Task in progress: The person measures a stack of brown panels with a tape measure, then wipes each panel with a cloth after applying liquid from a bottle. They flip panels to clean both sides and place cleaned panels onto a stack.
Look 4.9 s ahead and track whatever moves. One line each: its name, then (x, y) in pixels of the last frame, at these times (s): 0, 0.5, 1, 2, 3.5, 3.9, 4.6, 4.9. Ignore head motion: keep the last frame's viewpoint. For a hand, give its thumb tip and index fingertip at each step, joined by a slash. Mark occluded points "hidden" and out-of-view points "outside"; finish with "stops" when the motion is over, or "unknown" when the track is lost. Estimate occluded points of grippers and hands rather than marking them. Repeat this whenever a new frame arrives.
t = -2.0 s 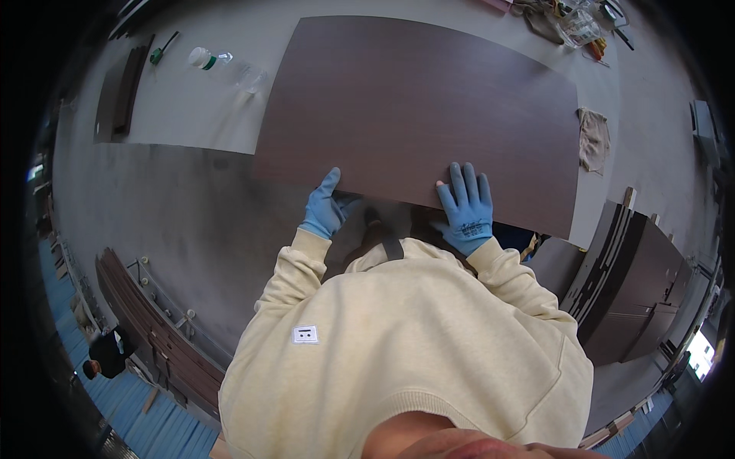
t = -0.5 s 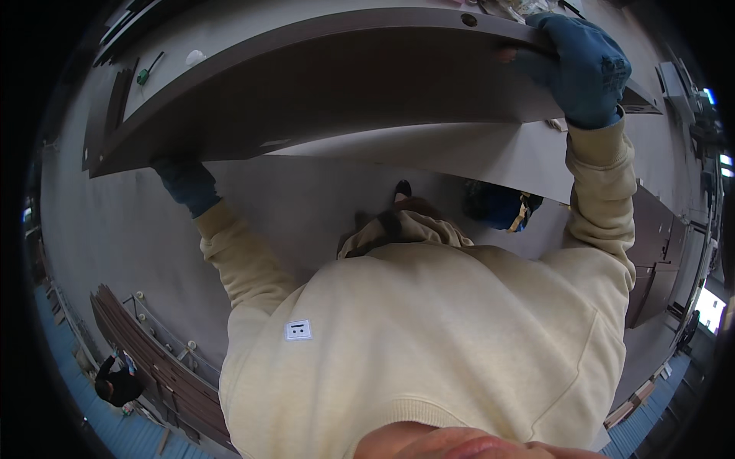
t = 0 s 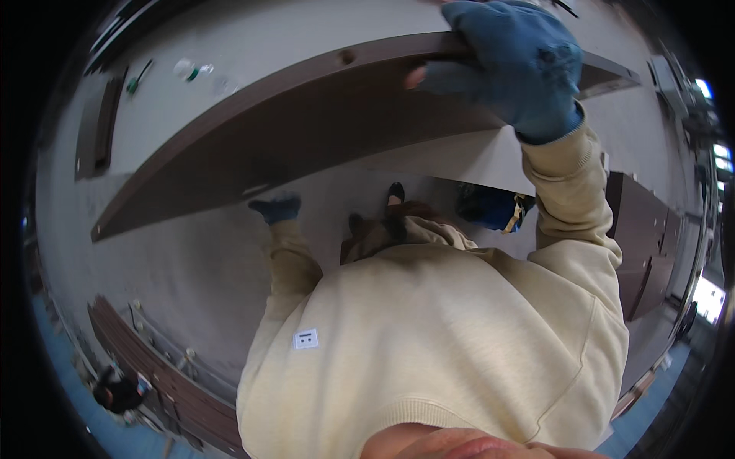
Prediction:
large brown panel with stickers: (327, 120) (376, 146) (488, 259) (553, 360) (583, 349) (597, 339) (608, 314) (608, 314)
left hand: (241, 199)/(253, 187) (273, 165)/(290, 149) (311, 197)/(349, 189) (548, 311)/(538, 316) (585, 320)/(579, 321) (598, 313)/(593, 310) (615, 285)/(608, 282) (614, 282)/(608, 280)
right hand: (408, 92)/(488, 56) (456, 189)/(520, 134) (586, 357)/(591, 362) (559, 393)/(550, 396) (589, 369)/(584, 371) (605, 354)/(601, 355) (614, 326)/(611, 327) (615, 325)/(611, 327)

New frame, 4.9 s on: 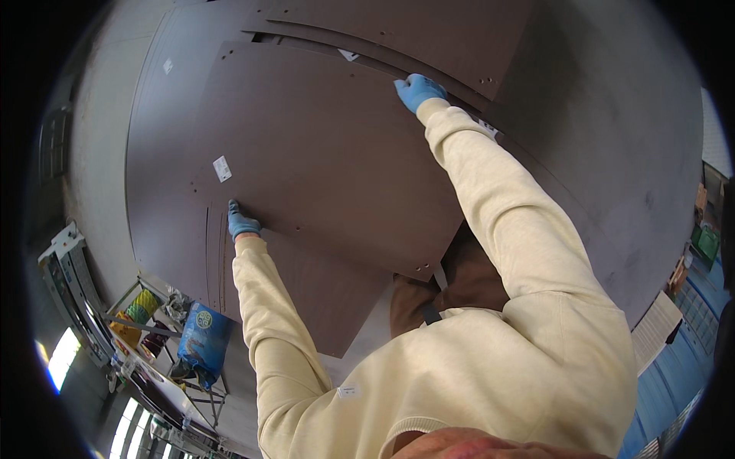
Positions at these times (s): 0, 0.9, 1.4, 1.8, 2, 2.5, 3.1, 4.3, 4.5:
large brown panel with stickers: (333, 149) (318, 216) (330, 243) (331, 256) (335, 251) (346, 225) (312, 264) (331, 265) (335, 262)
left hand: (230, 197)/(240, 196) (282, 299)/(292, 288) (353, 318)/(362, 302) (365, 317)/(376, 303) (370, 311)/(378, 298) (385, 279)/(400, 269) (267, 289)/(251, 288) (365, 306)/(371, 304) (367, 302)/(372, 300)
right hand: (396, 81)/(410, 85) (325, 115)/(340, 109) (276, 178)/(280, 161) (273, 197)/(273, 181) (276, 184)/(281, 171) (282, 135)/(290, 125) (272, 261)/(255, 244) (290, 252)/(276, 235) (290, 248)/(276, 230)

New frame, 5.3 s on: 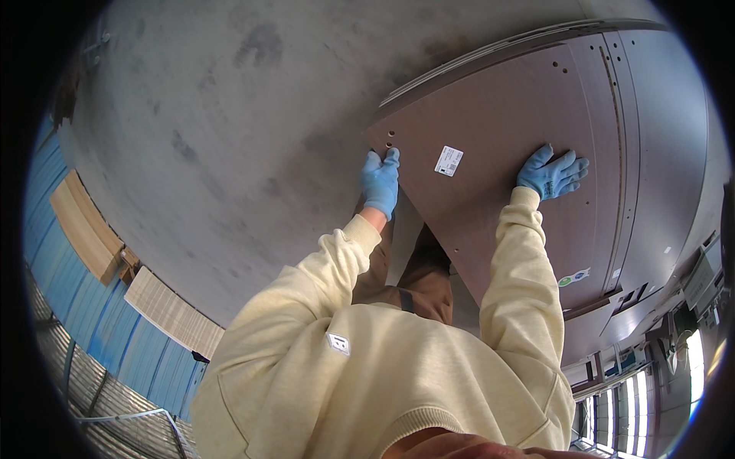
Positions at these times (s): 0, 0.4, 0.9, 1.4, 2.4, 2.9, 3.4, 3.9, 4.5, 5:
large brown panel with stickers: (500, 178) (495, 175) (500, 185) (500, 180) (493, 178) (484, 174) (493, 162) (515, 194) stops
left hand: (393, 150)/(391, 155) (390, 148)/(388, 154) (373, 138)/(374, 137) (361, 121)/(365, 121) (358, 122)/(360, 120) (354, 119)/(358, 120) (389, 156)/(370, 155) (403, 303)/(416, 271) (225, 243)/(242, 233) (99, 57)/(120, 53)
right hand: (548, 143)/(574, 151) (545, 140)/(572, 148) (539, 162)/(562, 170) (484, 296)/(480, 288) (483, 291)/(473, 284) (479, 289)/(471, 285) (514, 262)/(527, 263) (449, 291)/(481, 201) (254, 128)/(274, 118) (302, 7)/(322, 13)

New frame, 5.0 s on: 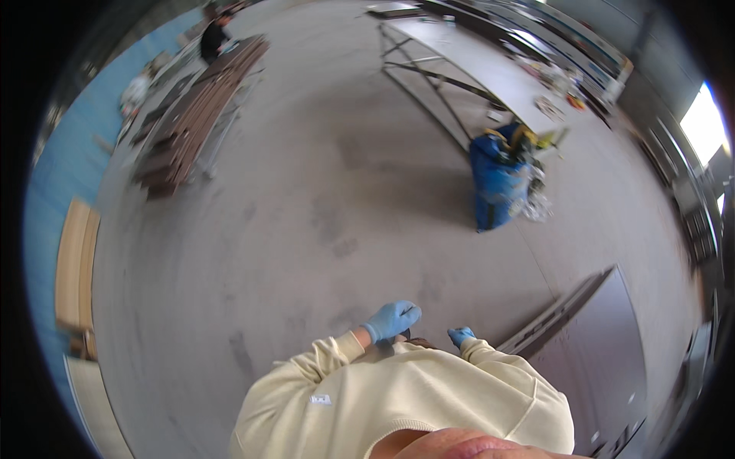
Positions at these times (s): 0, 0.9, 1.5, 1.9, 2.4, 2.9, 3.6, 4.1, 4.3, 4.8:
left hand: (418, 312)/(415, 316) (380, 132)/(382, 141) (301, 128)/(304, 134) (243, 128)/(246, 133) (209, 131)/(213, 135) (181, 163)/(184, 165) (170, 175)/(171, 177) stops
right hand: (449, 328)/(453, 334) (436, 198)/(442, 207) (350, 133)/(355, 138) (311, 140)/(317, 143) (254, 141)/(262, 142) (214, 147)/(221, 148) (186, 149)/(188, 150) (179, 151)/(178, 148) (176, 156)/(176, 151) (176, 162)/(177, 155)

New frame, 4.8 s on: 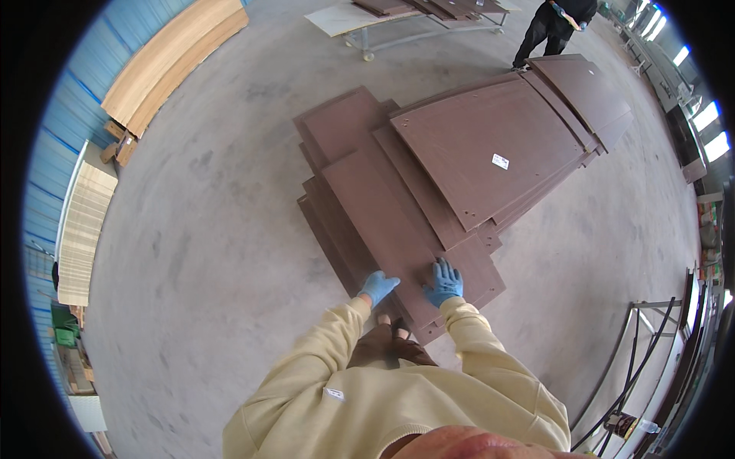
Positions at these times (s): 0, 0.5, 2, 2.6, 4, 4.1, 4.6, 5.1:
plain brown panel: (396, 235) (383, 237) (350, 246) (350, 246) (350, 246) (350, 246) (350, 246) hidden
left hand: (395, 279)/(391, 281) (327, 280)/(329, 280) (255, 246)/(261, 250) (252, 282)/(258, 285) (264, 100)/(267, 107) (270, 89)/(272, 95) (314, 49)/(316, 56) (366, 29)/(366, 36)
right hand: (425, 288)/(437, 263) (378, 299)/(392, 281) (269, 292)/(276, 299) (267, 320)/(272, 325) (264, 120)/(271, 125) (272, 107)/(280, 112) (319, 82)/(324, 91) (381, 66)/(383, 74)

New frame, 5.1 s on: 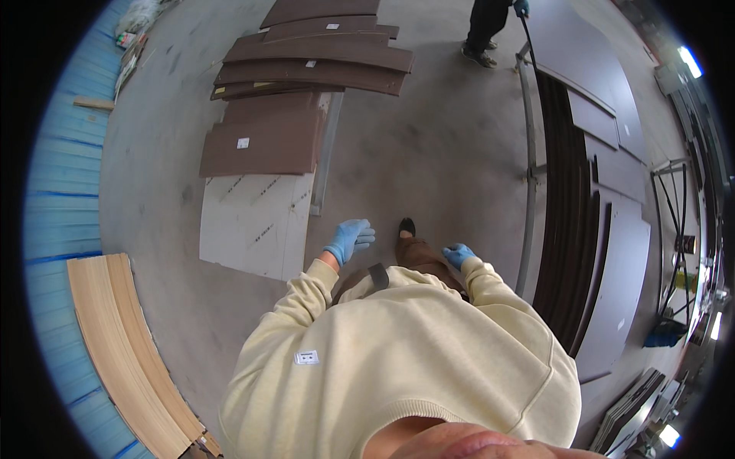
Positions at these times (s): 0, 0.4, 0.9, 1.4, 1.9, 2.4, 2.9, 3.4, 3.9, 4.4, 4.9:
long narrow brown boards: (319, 50) (319, 50) (323, 48) (321, 50) (318, 50) (284, 97) (284, 86) (296, 83) (301, 78) (301, 78) hidden
long brown panel with white label: (310, 73) (310, 73) (310, 73) (310, 73) (310, 73) (310, 73) (310, 73) (310, 73) (324, 39) (323, 43) (350, 34)
left hand: (365, 220)/(370, 224) (347, 137)/(353, 144) (332, 78)/(336, 84) (319, 50)/(324, 58) (310, 53)/(315, 59) (274, 109)/(279, 116) (283, 95)/(285, 103) (288, 98)/(291, 104) (292, 66)/(294, 77) (291, 45)/(301, 50) (307, 23)/(321, 29)
right hand: (444, 250)/(448, 251) (424, 130)/(431, 133) (417, 74)/(429, 84) (413, 67)/(418, 73) (417, 77)/(420, 82) (383, 112)/(393, 118) (384, 105)/(392, 112) (395, 94)/(402, 106) (413, 58)/(416, 69) (419, 43)/(413, 52) (467, 102)/(451, 115)

